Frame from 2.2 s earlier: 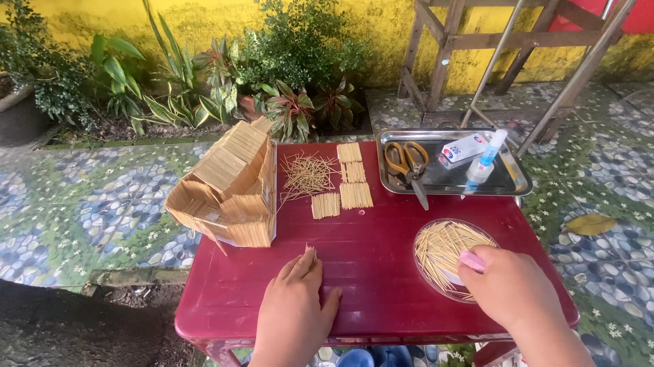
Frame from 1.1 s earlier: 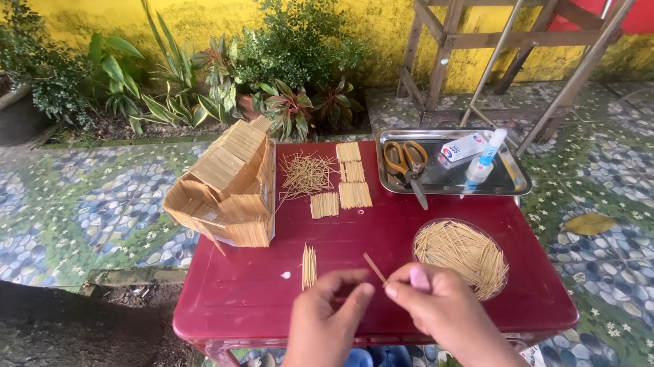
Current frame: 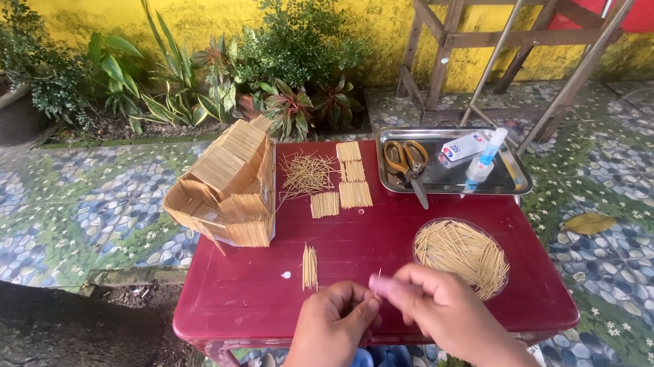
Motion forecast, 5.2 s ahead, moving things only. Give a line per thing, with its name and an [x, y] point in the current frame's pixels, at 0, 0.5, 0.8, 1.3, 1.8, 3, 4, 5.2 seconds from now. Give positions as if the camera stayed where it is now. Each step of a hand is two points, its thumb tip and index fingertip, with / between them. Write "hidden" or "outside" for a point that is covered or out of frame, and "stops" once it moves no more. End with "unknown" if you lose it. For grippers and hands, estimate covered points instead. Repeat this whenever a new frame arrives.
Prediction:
pink nail file: [389, 286] [407, 264] [393, 272] [405, 276] [390, 296] [392, 274] [486, 249] [418, 273]
left hand: [377, 301]/[375, 316] [365, 300]/[378, 311] [367, 301]/[377, 313] [371, 301]/[373, 309] [382, 309]/[376, 313] [374, 306]/[376, 315] [303, 274]/[306, 272] [374, 295]/[377, 292]
right hand: [380, 286]/[389, 312] [405, 266]/[401, 284] [386, 273]/[386, 295] [404, 283]/[384, 274] [379, 299]/[386, 315] [384, 276]/[385, 295] [483, 259]/[488, 254] [395, 283]/[399, 304]

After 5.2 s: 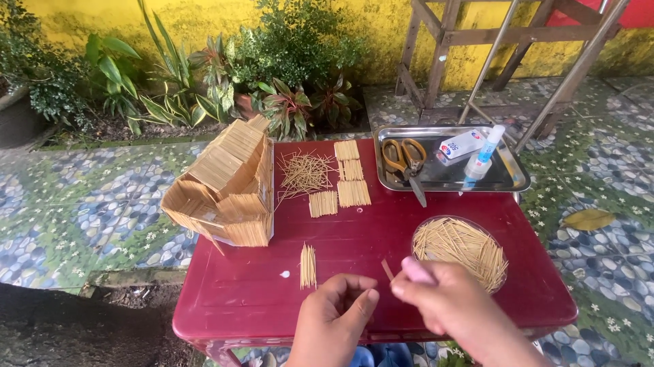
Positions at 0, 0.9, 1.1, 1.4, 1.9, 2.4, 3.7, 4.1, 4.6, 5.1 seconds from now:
pink nail file: [417, 271] [393, 284] [395, 296] [408, 265] [399, 293] [397, 278] [400, 271] [410, 267] [427, 254] [457, 241]
wooden toothpick: [389, 273] [370, 284] [384, 287] [384, 293] [379, 290] [377, 292] [379, 295] [378, 295] hidden hidden
left hand: [373, 293]/[376, 290] [374, 294]/[376, 290] [385, 305]/[382, 304] [384, 306]/[382, 311] [375, 297]/[376, 311] [376, 300]/[376, 310] [381, 306]/[380, 319] [378, 304]/[384, 313] [308, 278]/[312, 276] [291, 277]/[304, 270]
right hand: [394, 281]/[398, 302] [386, 285]/[390, 303] [384, 299]/[390, 314] [401, 269]/[404, 292] [386, 296]/[388, 315] [384, 278]/[383, 298] [393, 279]/[381, 275] [401, 272]/[402, 290] [421, 262]/[421, 277] [446, 252]/[446, 258]

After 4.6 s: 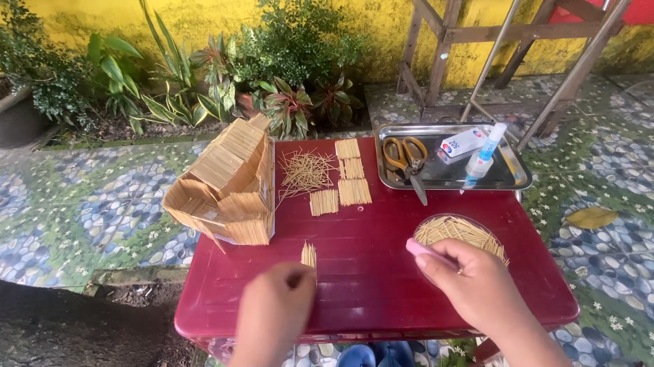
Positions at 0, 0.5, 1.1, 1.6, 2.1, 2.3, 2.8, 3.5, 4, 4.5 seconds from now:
pink nail file: [427, 253] [458, 241] [462, 264] [463, 262] [466, 262] [468, 262] [404, 285] [391, 298] [393, 282] [408, 267]
wooden toothpick: hidden hidden hidden hidden hidden hidden [361, 278] [379, 286] [377, 293] [374, 289]
left hand: [308, 278]/[313, 276] [292, 276]/[304, 270] [323, 279]/[329, 269] [336, 287]/[343, 279] [338, 290]/[346, 282] [338, 290]/[347, 282] [374, 285]/[379, 286] [391, 311]/[383, 313] [380, 302]/[378, 313] [371, 298]/[383, 313]
right hand: [421, 261]/[421, 276] [447, 252]/[446, 257] [448, 272]/[465, 284] [460, 269]/[469, 285] [465, 268]/[474, 283] [466, 267]/[473, 280] [384, 298]/[406, 309] [383, 298]/[390, 319] [380, 281]/[384, 306] [398, 269]/[407, 294]

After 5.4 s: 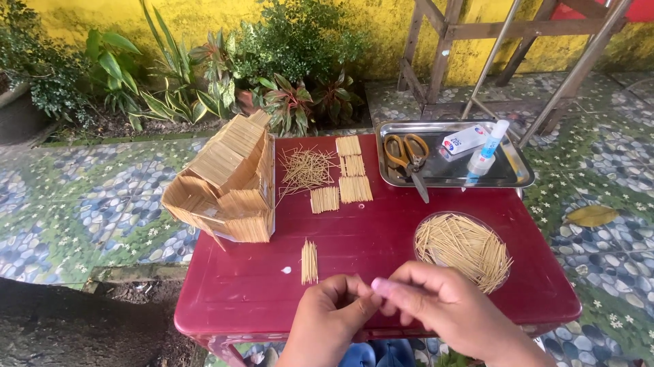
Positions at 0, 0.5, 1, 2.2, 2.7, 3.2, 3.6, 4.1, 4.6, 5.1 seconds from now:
pink nail file: [390, 288] [394, 298] [402, 267] [420, 261] [482, 231] [474, 255] [474, 256] [472, 259] stops
wooden toothpick: [363, 283] [378, 286] [377, 291] [294, 255] hidden hidden hidden hidden hidden hidden
left hand: [378, 294]/[376, 305] [386, 308]/[383, 308] [380, 303]/[383, 310] [286, 267]/[294, 264] [292, 271]/[304, 262] [312, 265]/[302, 260] [321, 266]/[301, 259] [317, 266]/[300, 261] [317, 260]/[296, 253] [306, 259]/[296, 267]
right hand: [385, 294]/[375, 302] [377, 297]/[392, 319] [388, 266]/[387, 280] [405, 262]/[409, 280] [475, 244]/[470, 244] [462, 266]/[473, 263] [464, 266]/[472, 260] [464, 270]/[474, 269] [461, 268]/[473, 272] [460, 268]/[475, 276]

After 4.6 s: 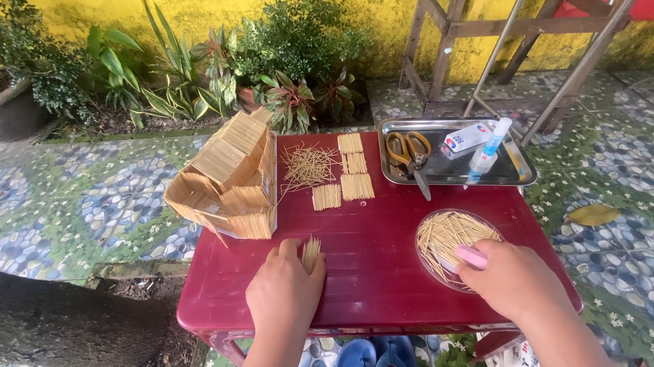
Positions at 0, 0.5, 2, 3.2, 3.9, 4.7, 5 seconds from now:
pink nail file: [472, 256] [470, 256] [468, 256] [412, 268] [397, 269] [408, 257] [405, 267]
wooden toothpick: hidden hidden hidden [379, 272] [385, 284] [384, 281] [388, 287]
left hand: [319, 256]/[298, 250] [308, 256]/[298, 264] [312, 253]/[296, 245] [385, 287]/[386, 287] [387, 295]/[385, 306] [378, 289]/[386, 303] [375, 287]/[373, 296]
right hand: [463, 265]/[475, 269] [461, 265]/[477, 273] [467, 265]/[477, 276] [406, 259]/[410, 282] [388, 268]/[389, 290] [398, 256]/[397, 273] [401, 269]/[394, 281]

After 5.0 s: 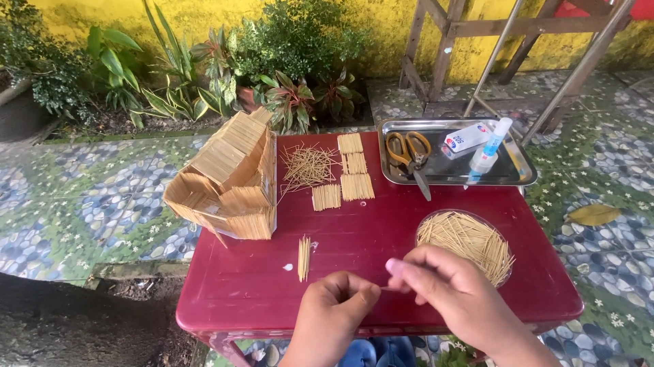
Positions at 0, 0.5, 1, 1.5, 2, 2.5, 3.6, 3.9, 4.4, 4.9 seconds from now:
pink nail file: [404, 269] [394, 272] [404, 267] [395, 285] [421, 255] [476, 241] [480, 248] [436, 261] [418, 269] [401, 301]
wooden toothpick: hidden hidden hidden hidden hidden hidden hidden [399, 259] [368, 277] [373, 281]
left hand: [374, 289]/[372, 298] [383, 298]/[379, 308] [378, 294]/[385, 304] [382, 297]/[383, 309] [313, 265]/[309, 267] [298, 262]/[300, 264] [376, 294]/[381, 286] [382, 290]/[387, 285] [373, 280]/[370, 293] [377, 288]/[377, 300]
right hand: [400, 271]/[393, 283] [384, 270]/[386, 292] [396, 266]/[402, 290] [381, 284]/[386, 302] [411, 260]/[412, 266] [467, 257]/[459, 255] [461, 247]/[464, 262] [405, 274]/[404, 293] [405, 278]/[397, 288] [389, 292]/[399, 321]

